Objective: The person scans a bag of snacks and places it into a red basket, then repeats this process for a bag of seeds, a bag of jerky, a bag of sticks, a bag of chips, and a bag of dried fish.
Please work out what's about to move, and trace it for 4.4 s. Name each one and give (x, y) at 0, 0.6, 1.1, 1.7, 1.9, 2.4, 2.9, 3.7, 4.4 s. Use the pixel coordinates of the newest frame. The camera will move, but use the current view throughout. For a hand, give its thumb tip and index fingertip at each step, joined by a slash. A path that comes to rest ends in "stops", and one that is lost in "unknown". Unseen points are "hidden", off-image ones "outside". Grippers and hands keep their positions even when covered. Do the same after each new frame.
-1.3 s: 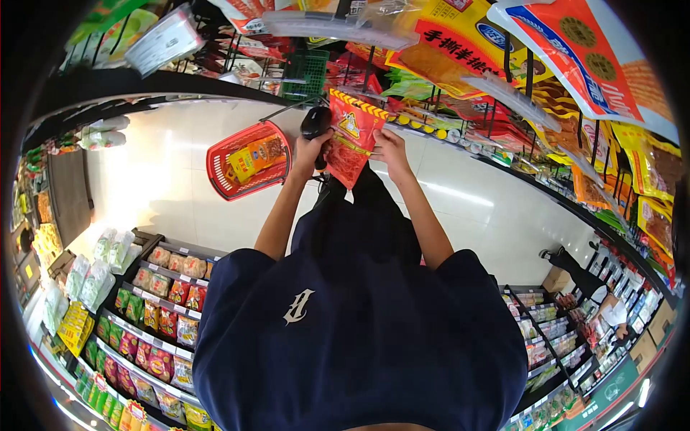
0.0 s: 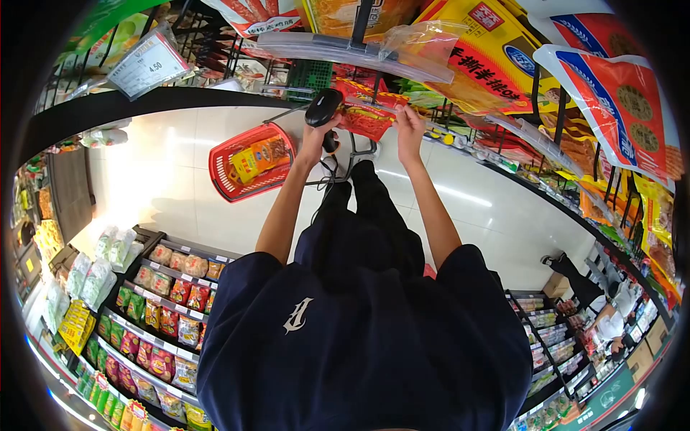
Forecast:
red snack bag: (364, 119) (367, 117) (375, 96) (375, 88) (375, 88) (375, 88) (375, 88) hidden hidden
black barcode scanner: (323, 109) (327, 99) (328, 89) (299, 172) (286, 184) (250, 247) (247, 288) (212, 255) (231, 247)
left hand: (339, 117)/(338, 112) (342, 108)/(342, 106) (343, 99)/(344, 96) (311, 187)/(309, 176) (298, 196)/(292, 186) (267, 255)/(265, 249) (260, 296)/(259, 294) (216, 256)/(217, 257) (238, 242)/(234, 241)
right hand: (401, 107)/(394, 109) (400, 95)/(399, 91) (409, 80)/(412, 77) (371, 146)/(369, 141) (365, 170)/(362, 167) (392, 207)/(389, 199) (315, 237)/(310, 232) (231, 193)/(233, 189) (256, 168)/(265, 155)

